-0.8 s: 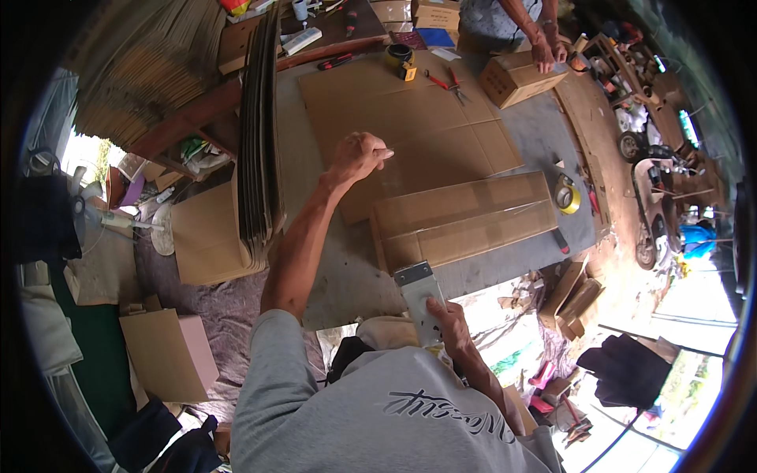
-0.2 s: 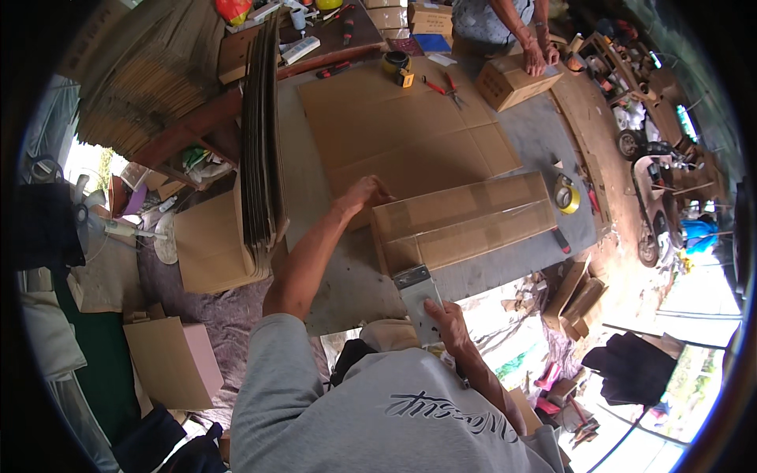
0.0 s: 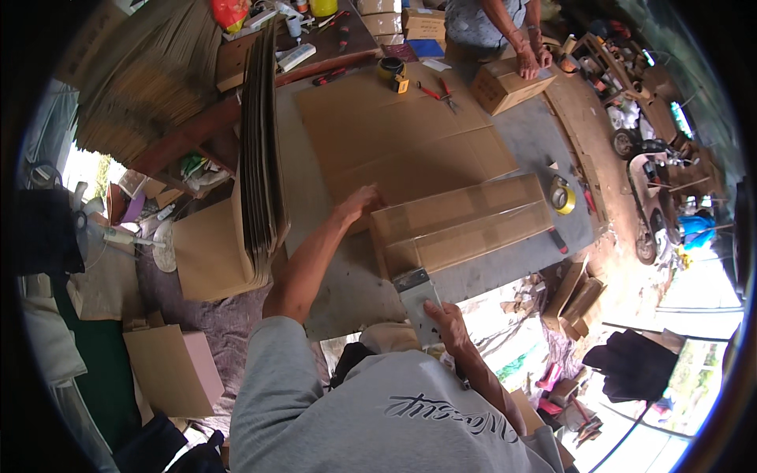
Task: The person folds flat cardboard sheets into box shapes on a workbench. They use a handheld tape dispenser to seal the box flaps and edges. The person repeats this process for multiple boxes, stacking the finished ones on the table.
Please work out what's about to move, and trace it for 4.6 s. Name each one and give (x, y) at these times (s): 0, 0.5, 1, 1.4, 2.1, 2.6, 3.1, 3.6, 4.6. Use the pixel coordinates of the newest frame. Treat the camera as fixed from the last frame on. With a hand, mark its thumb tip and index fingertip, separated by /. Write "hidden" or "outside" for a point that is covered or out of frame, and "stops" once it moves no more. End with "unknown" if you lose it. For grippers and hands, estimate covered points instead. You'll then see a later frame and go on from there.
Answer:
metal handheld tape dispenser: (421, 307) (419, 303) (406, 305) (413, 340) (401, 297) (421, 324) (402, 298) (405, 300) (396, 297)
left hand: (384, 208)/(387, 208) (379, 207)/(378, 204) (415, 234)/(414, 195) (411, 239)/(415, 191) (416, 261)/(430, 212) (417, 256)/(433, 213) (415, 256)/(431, 213) (414, 255)/(427, 231) (409, 249)/(425, 232)
right hand: (427, 302)/(422, 317) (424, 301)/(420, 316) (411, 319)/(408, 305) (421, 342)/(416, 351) (405, 289)/(406, 307) (424, 319)/(420, 328) (407, 289)/(403, 303) (406, 285)/(403, 294) (399, 282)/(399, 284)

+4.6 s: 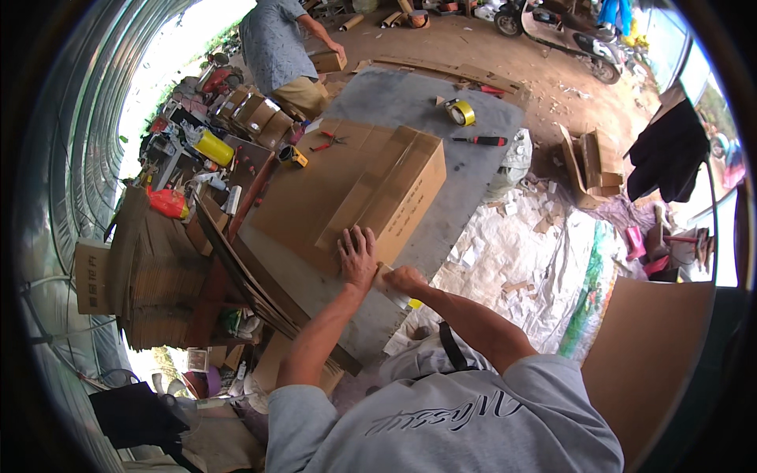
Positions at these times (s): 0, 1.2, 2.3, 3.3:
long brown cardboard box: (384, 199) (384, 199) (375, 197) (330, 186)
metal handheld tape dispenser: (396, 289) (494, 310) (514, 301) (515, 300)
left hand: (370, 249)/(366, 229) (379, 251)/(389, 233) (363, 276)/(321, 237) (344, 262)/(358, 261)
right hand: (385, 276)/(394, 279) (492, 302)/(498, 315) (513, 295)/(515, 309) (515, 296)/(518, 313)

